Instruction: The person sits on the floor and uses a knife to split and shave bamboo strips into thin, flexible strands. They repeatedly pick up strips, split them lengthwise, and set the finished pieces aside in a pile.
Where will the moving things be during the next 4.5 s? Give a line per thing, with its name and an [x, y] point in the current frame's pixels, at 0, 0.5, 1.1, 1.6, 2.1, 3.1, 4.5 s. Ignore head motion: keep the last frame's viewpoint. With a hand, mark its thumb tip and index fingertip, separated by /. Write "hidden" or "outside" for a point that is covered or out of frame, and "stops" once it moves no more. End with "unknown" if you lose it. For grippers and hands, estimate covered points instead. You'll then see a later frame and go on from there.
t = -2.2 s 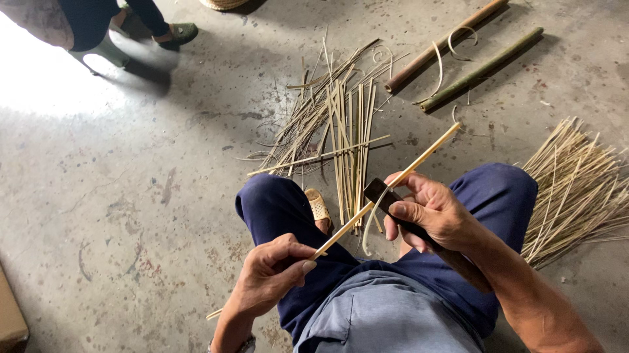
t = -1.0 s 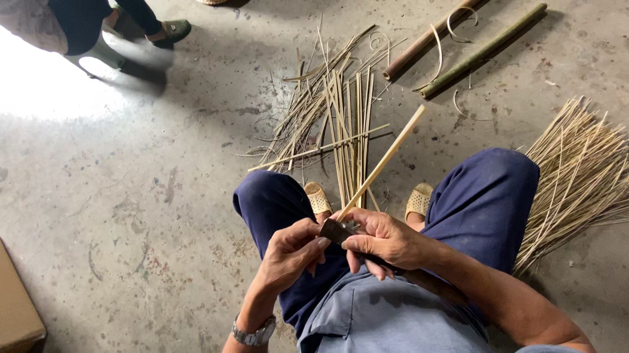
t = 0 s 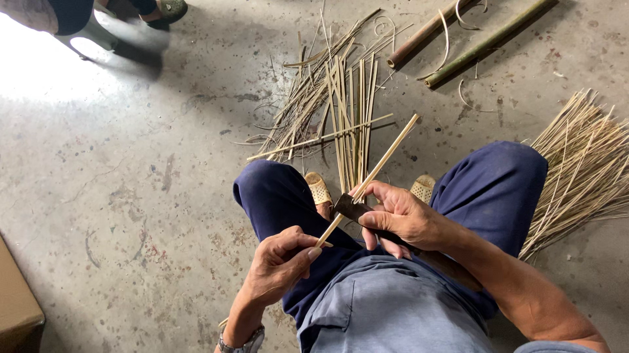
broad knife with wooden handle: [405, 240] [434, 211] [399, 256] [422, 231] [401, 255] [407, 250] [407, 247]
pale bamboo strip: [328, 231] [304, 263] [335, 227] [331, 238] [338, 228] [332, 245] [320, 256]
left hand: [317, 251]/[324, 247] [304, 267]/[313, 254] [338, 232]/[342, 233] [333, 243]/[336, 241] [339, 241]/[342, 238] [334, 251]/[339, 246] [326, 258]/[331, 252]
right hand: [368, 216]/[353, 203] [402, 170]/[391, 159] [360, 232]/[341, 215] [387, 198]/[370, 185] [363, 232]/[344, 221] [371, 223]/[355, 211] [369, 220]/[356, 211]

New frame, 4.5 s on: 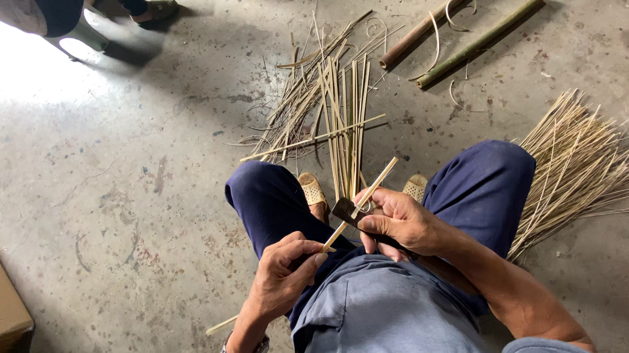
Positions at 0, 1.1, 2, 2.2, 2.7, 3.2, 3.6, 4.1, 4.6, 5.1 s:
broad knife with wooden handle: [403, 245] [418, 202] [400, 202] [401, 201] [407, 200] [418, 219] [417, 223] [429, 224] [419, 208] [414, 185]
pale bamboo strip: [316, 255] [286, 256] [299, 225] [245, 215] [278, 203] [222, 264] [306, 178] [289, 58] hidden hidden
left hand: [322, 257]/[327, 251] [299, 250]/[305, 251] [327, 215]/[327, 208] [321, 203]/[319, 195] [319, 202]/[324, 188] [356, 229]/[352, 223] [362, 199]/[361, 185] [292, 137]/[299, 132] [327, 180]/[322, 176] [321, 147]/[321, 144]
right hand: [365, 218]/[352, 209] [382, 179]/[377, 163] [369, 187]/[368, 167] [373, 189]/[370, 169] [377, 209]/[377, 185] [392, 193]/[391, 181] [390, 196]/[385, 185] [421, 185]/[412, 183] [407, 179]/[396, 186] [394, 175]/[400, 184]

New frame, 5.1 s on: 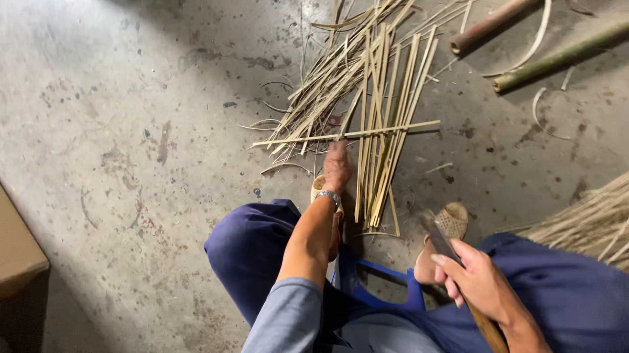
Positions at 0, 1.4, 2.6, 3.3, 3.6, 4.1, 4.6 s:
broad knife with wooden handle: [462, 281] [432, 268] [431, 276] [559, 265] outside [465, 349] outside
green-backed bamboo strip: [346, 134] [333, 148] [371, 140] [432, 207] [433, 329] outside outside
left hand: [346, 150]/[347, 144] [286, 141]/[280, 144] [354, 143]/[362, 141] [401, 209]/[409, 198] [418, 313]/[418, 276] outside outside
right hand: [438, 258]/[443, 268] [417, 270]/[418, 255] [424, 269]/[419, 274] [542, 247]/[538, 212] [477, 345]/[459, 329] [429, 341]/[430, 335] outside/[451, 303]

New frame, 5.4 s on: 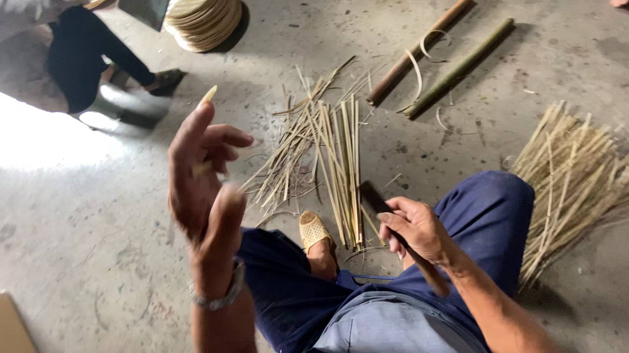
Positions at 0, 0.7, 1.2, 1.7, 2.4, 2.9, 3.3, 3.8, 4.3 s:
broad knife with wooden handle: [403, 238] [385, 247] [361, 269] [360, 273] [364, 282] [367, 280] [366, 274] [362, 262] [357, 251]
green-backed bamboo strip: [208, 171] [256, 249] [257, 254] [255, 255] [258, 257] [258, 255] [254, 257] [255, 263] [259, 268]
left hand: [235, 196]/[208, 126] [313, 267]/[307, 243] [327, 276]/[321, 255] [324, 277]/[319, 257] [326, 291]/[317, 271] [329, 282]/[323, 266] [330, 278]/[326, 261] [328, 267]/[326, 257] [325, 266]/[319, 242]
right hand: [384, 222]/[377, 215] [372, 245]/[353, 240] [352, 278]/[340, 268] [353, 281]/[331, 265] [356, 295]/[337, 277] [363, 290]/[342, 276] [357, 281]/[345, 272] [355, 273]/[338, 256] [347, 259]/[343, 258]

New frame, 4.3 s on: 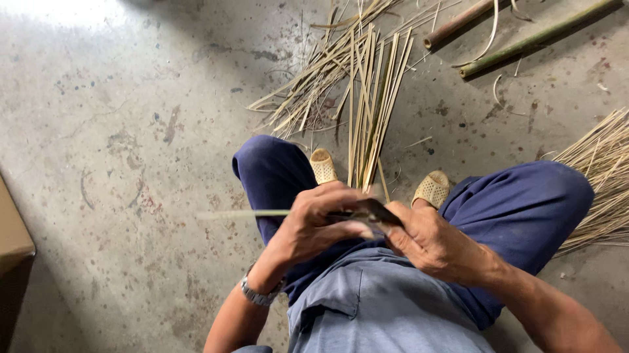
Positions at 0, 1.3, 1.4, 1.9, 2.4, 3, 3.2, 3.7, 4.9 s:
broad knife with wooden handle: [398, 224] [417, 226] [428, 216] [434, 205] [421, 217] [416, 213] [417, 218] [423, 196] [409, 213]
green-backed bamboo strip: [287, 213] [358, 192] [356, 198] [353, 201] [370, 186] [382, 170] [401, 152] [414, 132] [432, 111]
left hand: [365, 232]/[366, 204] [355, 206]/[354, 185] [347, 215]/[343, 193] [340, 220]/[335, 223] [359, 214]/[356, 199] [343, 214]/[342, 210] [357, 199]/[356, 193] [325, 220]/[332, 210] [351, 198]/[352, 191]
right hand: [386, 230]/[379, 226] [389, 188]/[382, 201] [402, 173]/[393, 188] [403, 164]/[398, 181] [387, 178]/[385, 193] [382, 180]/[382, 190] [381, 182]/[381, 193] [395, 162]/[398, 175] [378, 181]/[380, 191]

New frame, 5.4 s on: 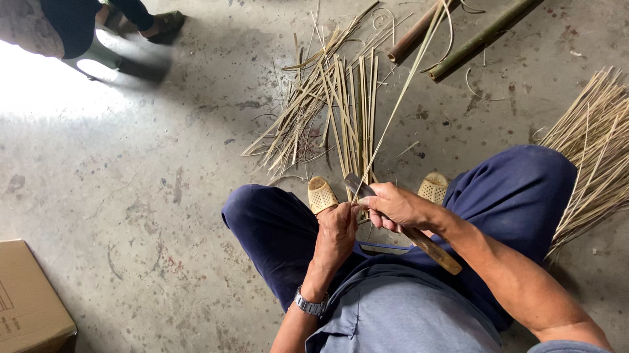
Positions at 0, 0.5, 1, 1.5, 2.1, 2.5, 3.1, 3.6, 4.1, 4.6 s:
broad knife with wooden handle: [402, 224] [398, 224] [399, 231] [385, 218] [379, 211] [376, 209] [379, 195] [408, 184] [424, 139] [376, 184]
green-backed bamboo strip: [398, 108] [400, 107] [407, 97] [391, 122] [402, 124] [398, 142] [373, 123] [411, 108] [420, 98] [294, 143]
thin pale bamboo strand: hidden hidden hidden hidden hidden hidden hidden [354, 153] [416, 133] [416, 133]
left hand: [357, 208]/[354, 214] [356, 201]/[351, 213] [358, 215]/[357, 220] [355, 218]/[354, 222] [351, 220]/[351, 218] [355, 219]/[353, 219] [357, 202]/[364, 214] [343, 204]/[351, 210] [363, 211]/[355, 198] [172, 158]/[188, 99]
right hand: [364, 199]/[368, 210] [363, 196]/[367, 206] [357, 204]/[363, 215] [364, 207]/[369, 217] [363, 205]/[370, 212] [366, 207]/[371, 212] [365, 193]/[367, 195] [396, 157]/[397, 163] [415, 107]/[410, 111] [360, 187]/[358, 189]

